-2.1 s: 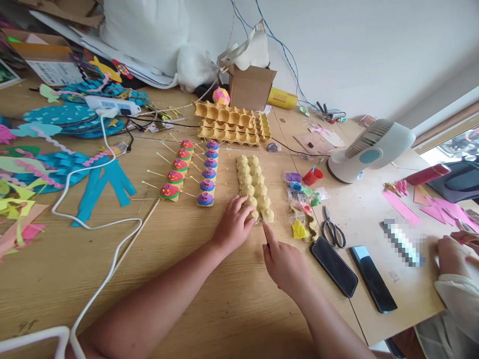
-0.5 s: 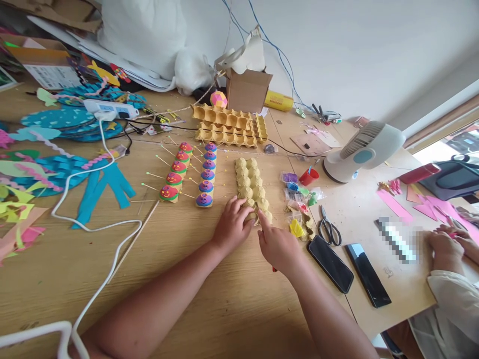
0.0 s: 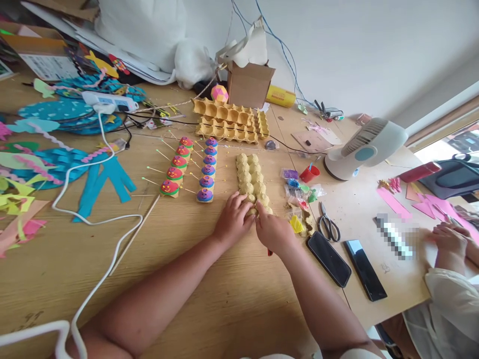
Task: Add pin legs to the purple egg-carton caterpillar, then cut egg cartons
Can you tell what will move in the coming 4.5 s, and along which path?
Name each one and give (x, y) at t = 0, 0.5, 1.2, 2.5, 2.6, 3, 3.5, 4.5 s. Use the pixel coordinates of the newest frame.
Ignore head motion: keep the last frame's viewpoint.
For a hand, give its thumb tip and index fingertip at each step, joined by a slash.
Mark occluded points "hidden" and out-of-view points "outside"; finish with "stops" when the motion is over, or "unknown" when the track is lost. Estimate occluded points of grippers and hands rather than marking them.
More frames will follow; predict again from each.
pale yellow two-row egg carton: (253, 185) (254, 187) (252, 186) (254, 187) (253, 187) (253, 187) (254, 187) (254, 196)
red-handled knife: (265, 237) (266, 243) (265, 240) (269, 252) (269, 251) (277, 245) (270, 238) (273, 223)
left hand: (253, 215)/(253, 209) (253, 215)/(254, 209) (254, 215)/(254, 209) (254, 216)/(254, 210) (254, 215)/(254, 209) (254, 216)/(254, 209) (254, 216)/(254, 208) (256, 214)/(255, 198)
right hand: (259, 221)/(259, 205) (259, 223)/(260, 206) (260, 223)/(260, 206) (264, 235)/(263, 215) (264, 234)/(263, 215) (269, 228)/(265, 213) (264, 223)/(262, 207) (270, 226)/(271, 202)

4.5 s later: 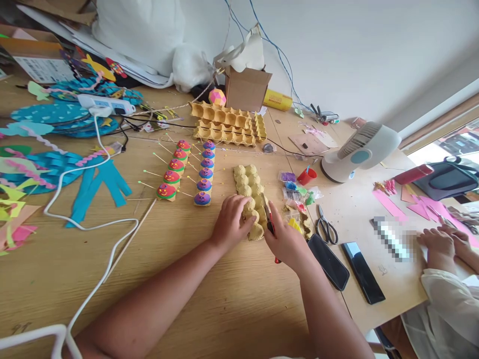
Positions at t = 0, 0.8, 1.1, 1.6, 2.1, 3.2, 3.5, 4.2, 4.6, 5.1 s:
red-handled knife: (271, 225) (267, 226) (267, 224) (265, 224) (266, 227) (263, 222) stops
left hand: (253, 216)/(252, 200) (253, 217)/(255, 210) stops
right hand: (268, 228)/(269, 204) (267, 229)/(264, 211) (269, 230)/(267, 212) (269, 231)/(266, 212) (269, 231)/(264, 212) (267, 230)/(264, 211) (267, 232)/(263, 212) (270, 232)/(265, 212) (271, 233)/(264, 211) (271, 237)/(264, 211)

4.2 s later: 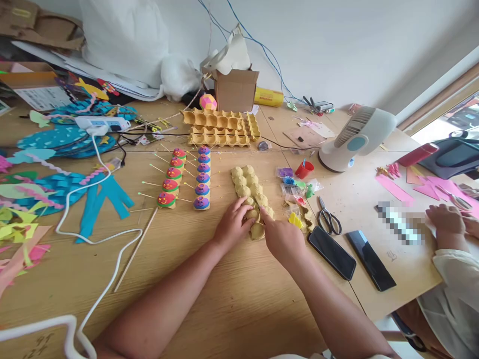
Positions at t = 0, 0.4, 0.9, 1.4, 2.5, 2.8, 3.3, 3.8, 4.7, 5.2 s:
red-handled knife: (262, 219) (260, 219) (261, 220) (260, 221) (260, 220) (261, 219) (261, 219) (264, 223) (267, 230) (265, 226)
right hand: (271, 229)/(264, 210) (271, 230)/(263, 209) (272, 234)/(263, 209) (273, 232)/(263, 208) (274, 233)/(264, 209) (274, 234)/(265, 210) (273, 234)/(264, 209) (278, 238)/(266, 213) (279, 242)/(270, 218) (274, 235)/(269, 216)

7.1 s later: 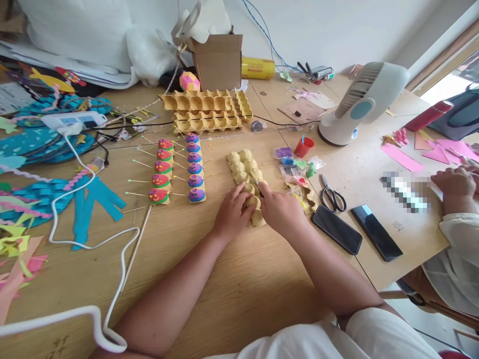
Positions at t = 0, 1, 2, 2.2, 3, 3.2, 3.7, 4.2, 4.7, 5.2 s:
red-handled knife: (260, 193) (254, 194) (253, 192) (256, 195) (255, 190) (259, 196) (257, 192) (260, 193) (258, 182) (256, 183)
right hand: (263, 200)/(261, 185) (260, 205)/(256, 184) (260, 204)/(256, 184) (260, 203)/(256, 183) (260, 204)/(257, 185) (263, 204)/(260, 185) (261, 204)/(259, 185) (265, 203)/(262, 187) (259, 187)/(258, 177) (258, 190)/(258, 176)

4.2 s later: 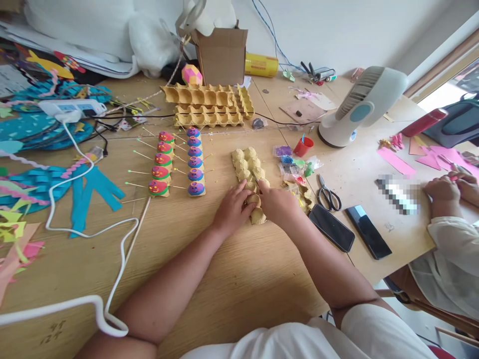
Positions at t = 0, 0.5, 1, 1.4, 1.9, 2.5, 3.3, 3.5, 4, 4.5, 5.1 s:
red-handled knife: (260, 189) (259, 178) (257, 179) (253, 176) (255, 178) (255, 181) (258, 185) (258, 184) (259, 169) (252, 170) (251, 169)
right hand: (264, 199)/(262, 184) (259, 184)/(259, 174) (258, 187)/(259, 173) (258, 188)/(255, 169) (259, 189)/(256, 171) (258, 190)/(256, 171) (260, 200)/(258, 177) (262, 199)/(260, 178) (260, 174)/(260, 166) (256, 178)/(253, 165) (255, 178)/(253, 162)

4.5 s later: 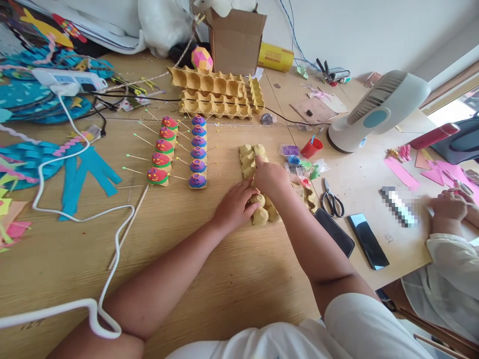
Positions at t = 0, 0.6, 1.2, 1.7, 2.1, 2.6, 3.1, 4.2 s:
red-handled knife: (257, 168) (256, 167) (261, 179) (258, 169) stops

